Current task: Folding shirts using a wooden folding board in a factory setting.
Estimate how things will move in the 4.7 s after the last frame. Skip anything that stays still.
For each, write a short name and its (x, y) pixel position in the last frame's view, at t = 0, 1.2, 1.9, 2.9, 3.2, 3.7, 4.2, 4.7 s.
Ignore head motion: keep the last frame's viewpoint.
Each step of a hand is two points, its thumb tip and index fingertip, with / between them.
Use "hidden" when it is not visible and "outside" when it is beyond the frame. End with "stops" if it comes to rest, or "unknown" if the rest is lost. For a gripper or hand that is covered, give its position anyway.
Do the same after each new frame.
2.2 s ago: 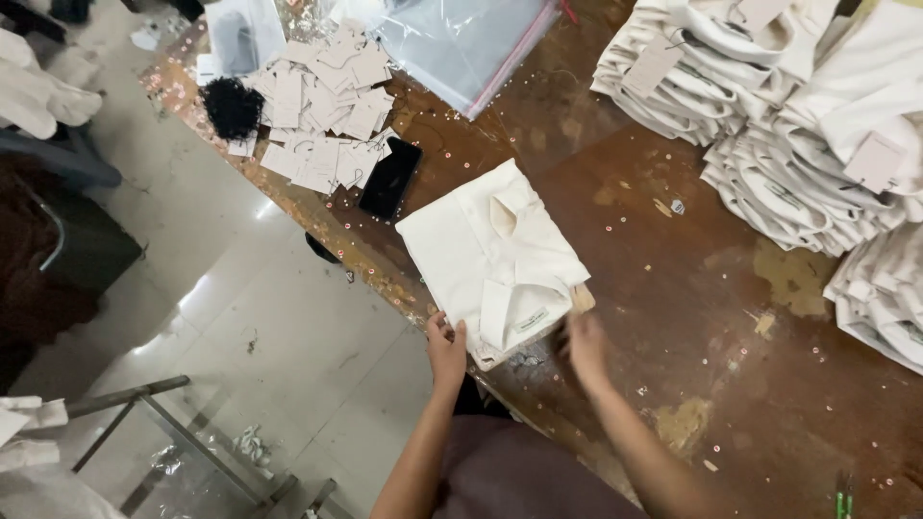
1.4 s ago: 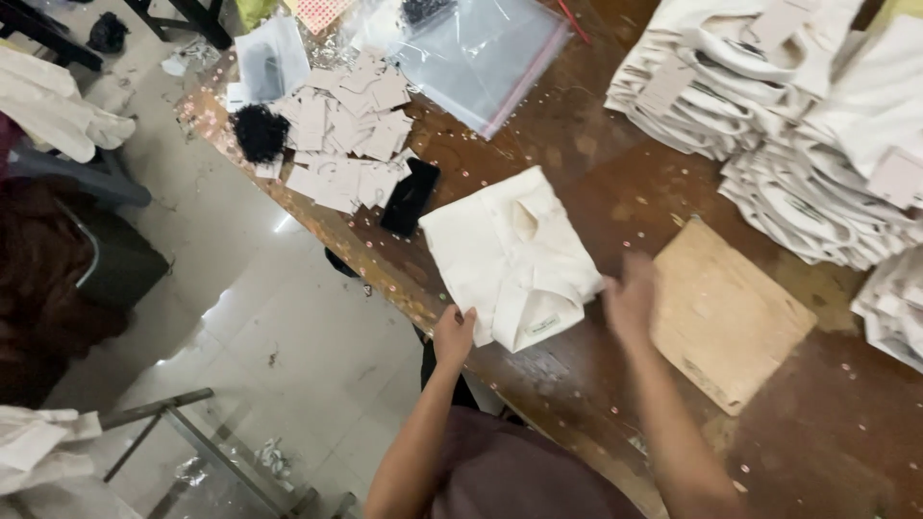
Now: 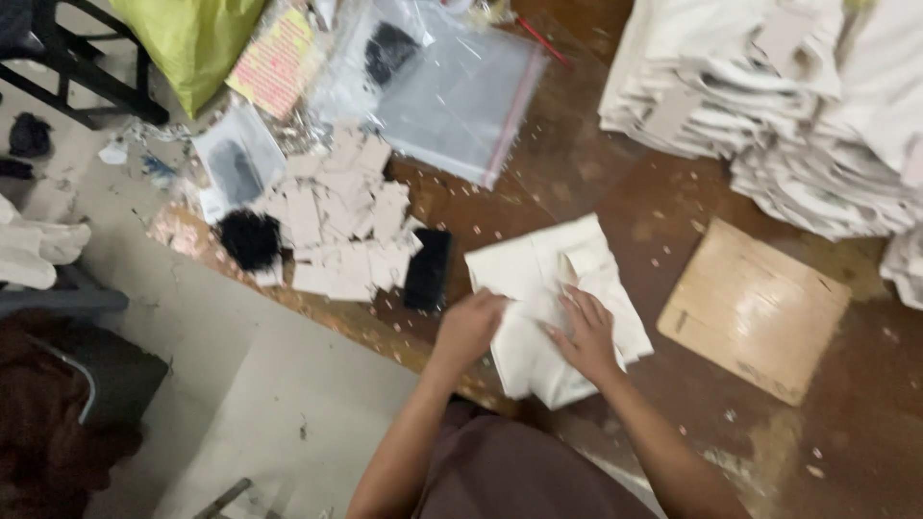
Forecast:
cream collared shirt: (557, 306) (584, 346) (584, 346) (584, 346) (584, 346) (584, 346) (584, 346) (579, 312)
pale paper hang tag: hidden (657, 465) hidden (589, 440) (586, 438) (580, 430) (579, 418) (922, 96)
left hand: (502, 310)/(508, 302) (600, 414)/(603, 407) (574, 371)/(576, 370) (601, 428)/(613, 398) (603, 424)/(614, 397) (603, 421)/(617, 398) (592, 409)/(589, 392) (544, 374)/(541, 358)
right hand: (546, 332)/(555, 297) (584, 396)/(580, 394) (597, 451)/(591, 435) (600, 415)/(597, 407) (601, 411)/(597, 403) (600, 410)/(598, 405) (596, 425)/(612, 410) (646, 335)/(666, 309)

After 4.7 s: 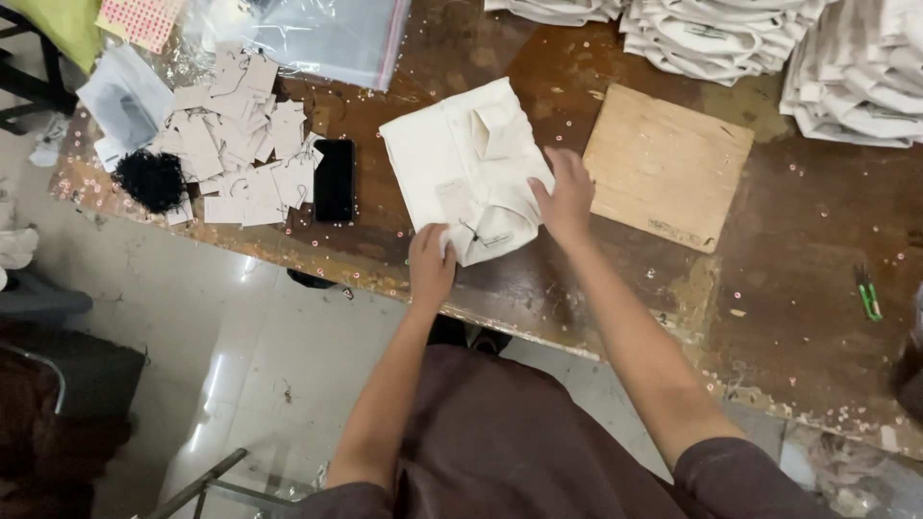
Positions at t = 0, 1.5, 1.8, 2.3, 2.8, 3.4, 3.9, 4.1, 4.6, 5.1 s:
cream collared shirt: (467, 170) outside stops
cream collared shirt: hidden hidden hidden outside outside outside outside (730, 471) (625, 181) (605, 188)
left hand: (450, 243)/(444, 228) (673, 35)/(663, 39) (637, 348)/(648, 343) outside outside outside (550, 437)/(534, 419) (580, 380)/(560, 379) (397, 237)/(394, 221) (503, 141)/(498, 113)
right hand: (534, 181)/(547, 150) (793, 98)/(806, 94) (611, 349)/(626, 342) outside outside outside outside outside (506, 140)/(515, 110) (708, 210)/(741, 211)

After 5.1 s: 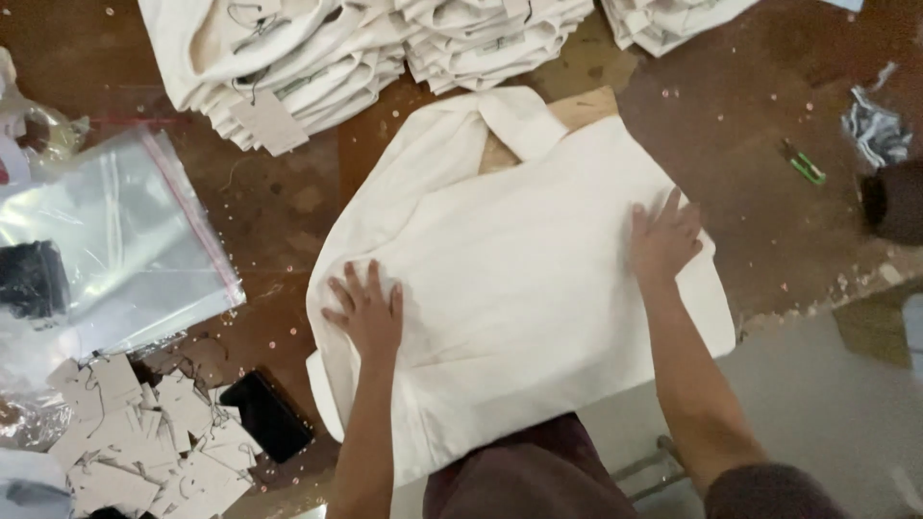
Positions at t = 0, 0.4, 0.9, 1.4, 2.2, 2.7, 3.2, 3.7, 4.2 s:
wooden folding board: (577, 112) (577, 112) (646, 110) (721, 208) (320, 341) stops
cream collared shirt: (519, 281) (501, 255) (512, 268) (475, 312) (475, 312) (513, 354) (509, 294) (464, 321) (488, 286)
left hand: (397, 289)/(372, 267) (371, 239)/(342, 220) (492, 246)/(469, 213) (379, 400)/(369, 386) (299, 504)/(287, 494) outside (328, 450)/(304, 433) (388, 458)/(389, 437) (384, 383)/(366, 361)
right hand: (622, 214)/(651, 191) (604, 152)/(618, 133) (688, 138)/(716, 122) (723, 284)/(732, 273) (617, 399)/(626, 393) (628, 422)/(620, 397) (604, 350)/(612, 335) (421, 511)/(401, 485) (593, 326)/(578, 306)

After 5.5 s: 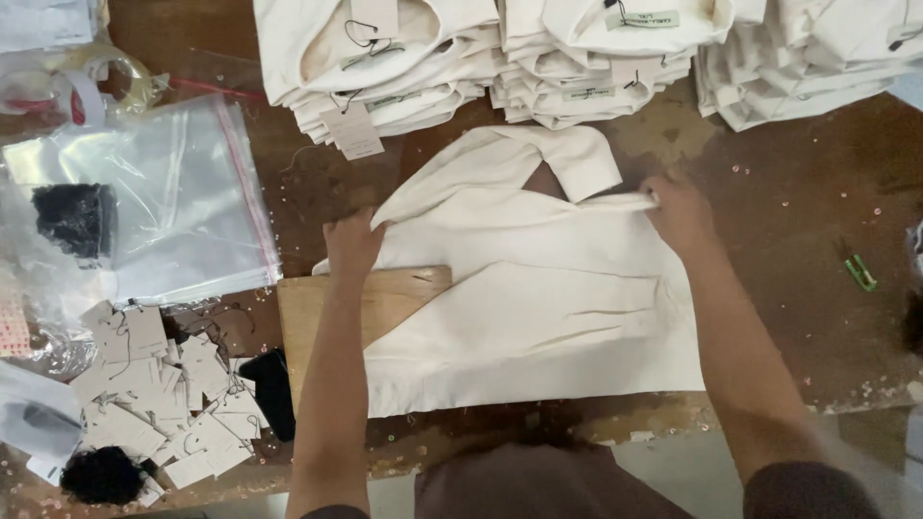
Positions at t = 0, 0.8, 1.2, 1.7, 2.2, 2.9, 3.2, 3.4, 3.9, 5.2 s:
wooden folding board: (372, 317) (372, 317) (372, 317) (372, 317) (372, 317) (372, 317) (372, 317) (372, 317) (372, 317) (597, 409)
cream collared shirt: (519, 288) (521, 316) (508, 369) (508, 348) (505, 328) (502, 325) (480, 342) (481, 340) (419, 353) (494, 364)
left hand: (387, 225)/(367, 213) (373, 368)/(375, 357) (365, 379)/(373, 383) (386, 400)/(378, 372) (478, 376)/(468, 353) (702, 404)/(702, 371) (600, 401)/(589, 384) (612, 418)/(602, 416) (389, 435)/(402, 419) (540, 459)/(531, 457)
right hand: (653, 211)/(649, 197) (516, 199)/(507, 191) outside (406, 310)/(405, 279) (537, 308)/(538, 274) (679, 273)/(677, 259) (658, 323)/(630, 316) (649, 329)/(622, 331) (380, 339)/(384, 329) (548, 366)/(518, 355)

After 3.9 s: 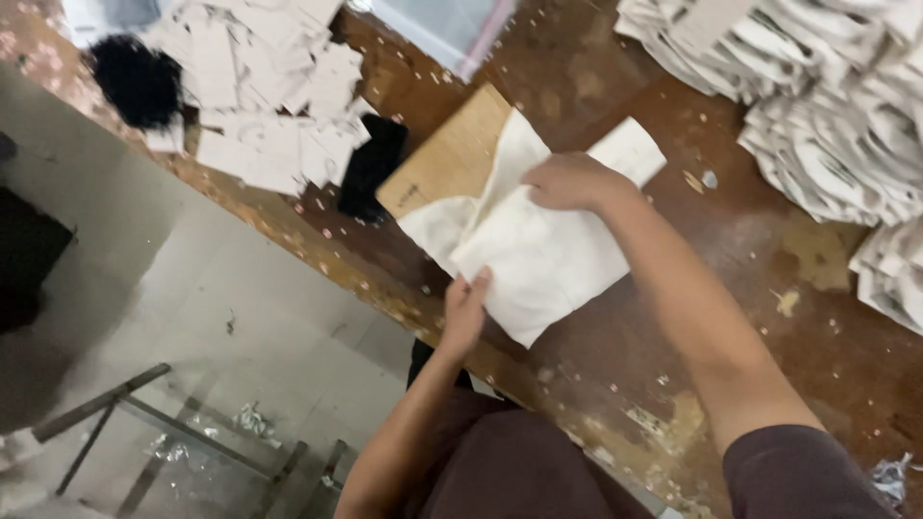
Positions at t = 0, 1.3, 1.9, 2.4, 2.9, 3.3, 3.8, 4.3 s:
wooden folding board: (450, 151) (598, 402) (601, 336) (734, 375) stops
cream collared shirt: (531, 238) (567, 302) (558, 282) (557, 279) (484, 240) (476, 230) stops
pale paper hang tag: hidden hidden hidden hidden hidden outside (376, 115) (462, 332)
left hand: (489, 271)/(494, 271) (549, 400)/(542, 393) (542, 268)/(533, 235) (597, 322)/(591, 286) (388, 136)/(383, 123) (346, 3)/outside (376, 109)/(349, 72) (472, 321)/(443, 261)
right hand: (530, 195)/(525, 194) (613, 336)/(601, 308) (617, 364)/(614, 365) (736, 358)/(751, 347) (489, 229)/(513, 201) (481, 208)/(502, 185) (482, 224)/(503, 196) (527, 318)/(528, 297)

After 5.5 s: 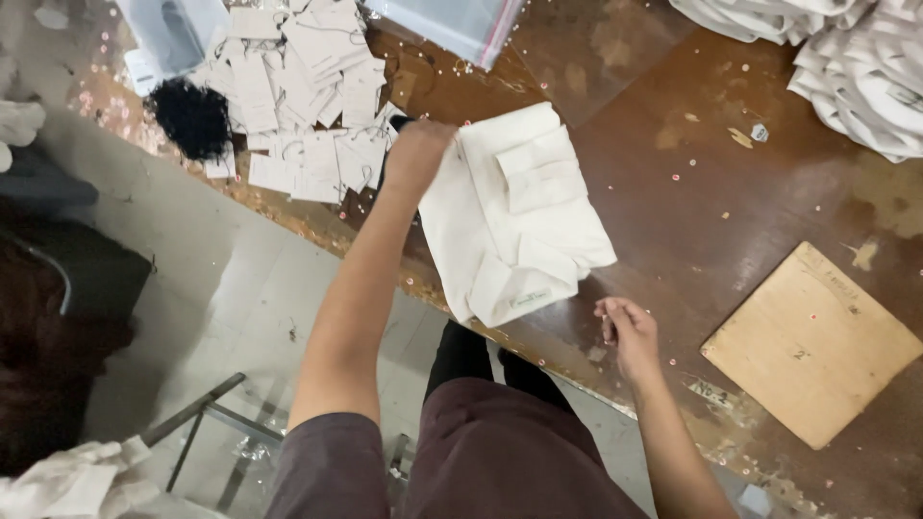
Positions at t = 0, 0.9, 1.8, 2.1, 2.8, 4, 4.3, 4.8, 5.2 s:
pale paper hang tag: hidden hidden (663, 381) (663, 381) hidden (644, 377) (641, 377) (637, 378) (620, 390)
left hand: (434, 133)/(444, 135) (595, 355)/(598, 350) (600, 365)/(597, 357) (601, 369)/(605, 363) (589, 339)/(590, 341) (608, 373)/(623, 349) (603, 369)/(619, 341) (607, 373)/(621, 344) (609, 372)/(616, 354)
right hand: (609, 303)/(600, 303) (627, 355)/(621, 357) (598, 359)/(592, 362) (597, 356)/(589, 351) (628, 376)/(625, 367) (609, 365)/(608, 356) (606, 368)/(608, 362) (605, 370)/(607, 364) (616, 370)/(624, 360)

